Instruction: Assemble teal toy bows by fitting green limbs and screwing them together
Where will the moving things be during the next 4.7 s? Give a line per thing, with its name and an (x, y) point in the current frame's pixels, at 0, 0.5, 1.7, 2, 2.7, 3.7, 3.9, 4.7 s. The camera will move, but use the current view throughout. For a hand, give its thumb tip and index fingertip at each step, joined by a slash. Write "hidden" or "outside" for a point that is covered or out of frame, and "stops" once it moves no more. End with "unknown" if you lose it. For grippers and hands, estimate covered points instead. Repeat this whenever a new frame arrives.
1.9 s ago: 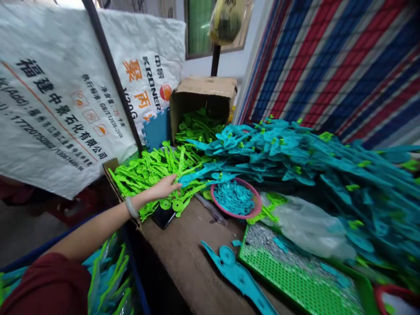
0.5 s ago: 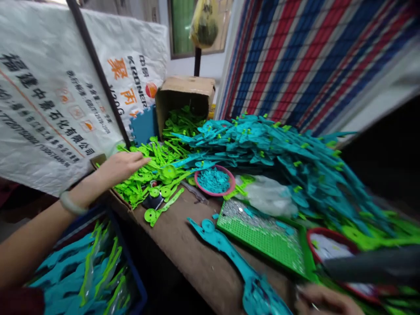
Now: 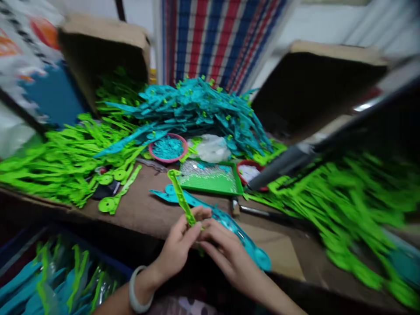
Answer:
green limb half, inner shell: (184, 207) (193, 213) (204, 208) (203, 197) (201, 182) (201, 180) (192, 186) (212, 213)
teal bow body: (220, 219) (220, 219) (220, 219) (225, 210) (217, 213) stops
left hand: (192, 219)/(196, 205) (203, 231)/(201, 214) (204, 214)/(206, 209) (201, 210)/(206, 207) (201, 197)/(201, 191) (200, 200)/(203, 193) (199, 196)/(196, 184) (218, 211)/(218, 202)
right hand: (205, 242)/(202, 248) (197, 224)/(199, 225) (209, 217)/(213, 218) (226, 217)/(224, 216) (231, 224)/(233, 230) (224, 200)/(218, 173) (229, 197)/(222, 194) (225, 201)/(225, 206)

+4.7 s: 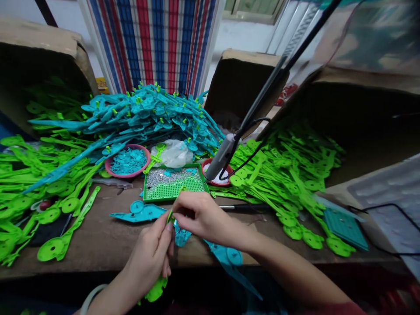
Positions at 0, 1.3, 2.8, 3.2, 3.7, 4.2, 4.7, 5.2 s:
green limb half, inner shell: (167, 229) (172, 236) (171, 247) (170, 247) (142, 271) (105, 229) (122, 227) (122, 229)
teal bow body: (184, 231) (184, 231) (184, 231) (184, 231) (187, 233) (185, 241) (188, 229) (187, 228)
left hand: (173, 225)/(178, 212) (173, 239)/(175, 226) (173, 241)/(178, 230) (172, 240)/(179, 235) (137, 258)/(145, 260) (108, 223)/(111, 228) (120, 216)/(118, 223) (120, 219)/(119, 226)
right hand: (175, 213)/(175, 219) (179, 227)/(172, 224) (177, 236)/(169, 226) (179, 238)/(168, 222) (205, 246)/(193, 230) (141, 233)/(137, 222) (154, 230)/(150, 231) (156, 234)/(150, 232)

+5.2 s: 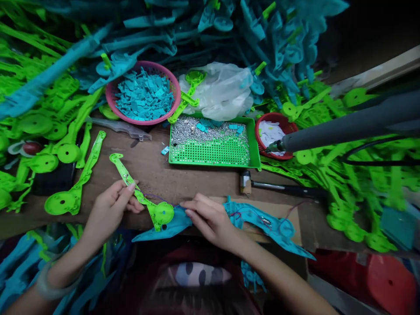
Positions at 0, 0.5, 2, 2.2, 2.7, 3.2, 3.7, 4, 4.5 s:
green limb half, inner shell: (140, 196) (141, 198) (144, 203) (140, 203) (144, 199) (149, 201) stops
teal bow body: (232, 214) (237, 222) (237, 222) (237, 222) (237, 222) (241, 231) (240, 223) (238, 218) (230, 223)
left hand: (137, 186)/(136, 189) (140, 212)/(149, 199) (145, 219)/(149, 215) (154, 215)/(147, 218) (156, 218)/(158, 218) (174, 228)/(168, 217) (173, 230)/(182, 218) (174, 233)/(184, 219) (179, 225)/(195, 215)
right hand: (188, 214)/(179, 208) (157, 232)/(154, 224) (176, 216)/(175, 221) (175, 217)/(176, 227) (170, 221)/(172, 227) (189, 222)/(181, 222) (201, 224)/(189, 225) (197, 222)/(190, 216) (224, 223)/(214, 215)

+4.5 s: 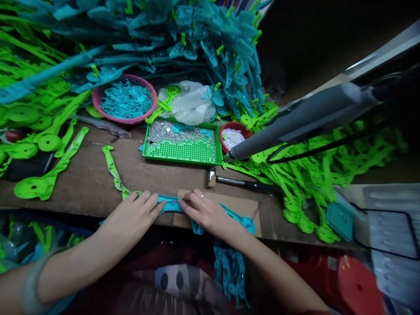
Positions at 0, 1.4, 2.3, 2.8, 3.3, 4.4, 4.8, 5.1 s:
teal bow body: (197, 213) hidden (202, 210) (204, 205) stops
green limb half, outer cover: (54, 172) (54, 172) (54, 172) (54, 172) (54, 172) (46, 141) (69, 148) (119, 163)
translucent plastic blade: hidden hidden hidden (117, 181) (118, 182) (118, 190) stops
right hand: (187, 207)/(181, 202) (271, 44)/(278, 33) (161, 222)/(165, 184) (132, 229)/(129, 189) (133, 226)/(126, 195) (117, 217)/(113, 187) (86, 217)/(82, 183) (118, 209)/(110, 175)

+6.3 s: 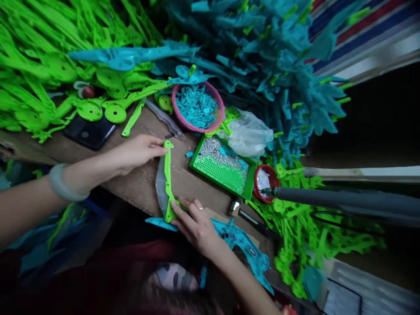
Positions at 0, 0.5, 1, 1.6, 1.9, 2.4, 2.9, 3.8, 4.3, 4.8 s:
green limb half, inner shell: (167, 186) (166, 189) (154, 185) (148, 187) (145, 188) (144, 189) (136, 187) (174, 187) stops
teal bow body: (228, 234) (228, 234) (236, 233) (236, 228) stops
green limb half, outer cover: (169, 184) (166, 186) (153, 179) (148, 180) (146, 182) (146, 184) (139, 182) (176, 186) stops
translucent plastic blade: (161, 186) (159, 189) (154, 194) (151, 181) (151, 183) (152, 186) (144, 184) (171, 179) stops
grey electric screwdriver: (348, 201) (348, 201) (348, 201) (348, 201) (348, 201) (348, 201) (348, 201) (379, 202) (310, 161) (301, 160)
left hand: (172, 154)/(170, 150) (180, 162)/(169, 162) (174, 180)/(164, 168) (162, 198)/(163, 184) (163, 201)/(166, 188) (163, 202)/(168, 191) (160, 194)/(161, 181) (207, 176)/(207, 166) (213, 184)/(233, 182) (177, 222)/(195, 213)
right hand: (175, 222)/(169, 202) (179, 224)/(176, 203) (167, 213)/(168, 203) (185, 214)/(189, 211) (184, 215)/(187, 213) (184, 214)/(187, 214) (170, 217)/(172, 214) (316, 193)/(313, 181) (273, 152)/(274, 148) (265, 152)/(268, 150)

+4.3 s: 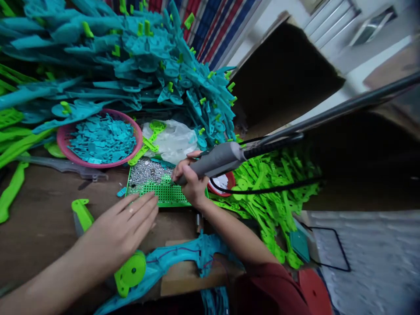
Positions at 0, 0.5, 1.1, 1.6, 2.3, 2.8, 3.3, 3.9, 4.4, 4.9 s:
grey electric screwdriver: (213, 162) (210, 162) outside outside (195, 166) (68, 287) (168, 201) (205, 169) (70, 178) (13, 206)
left hand: (143, 227)/(164, 212) (116, 305)/(133, 280) (114, 301)/(125, 265) (111, 303)/(127, 273) (125, 307)/(138, 275) (117, 311)/(135, 286) (121, 309)/(137, 280) (129, 305)/(140, 276) stops
right hand: (184, 164)/(189, 157) (182, 164)/(188, 158) outside (126, 237)/(135, 221) (173, 167)/(179, 161) (50, 305)/(65, 258) unknown

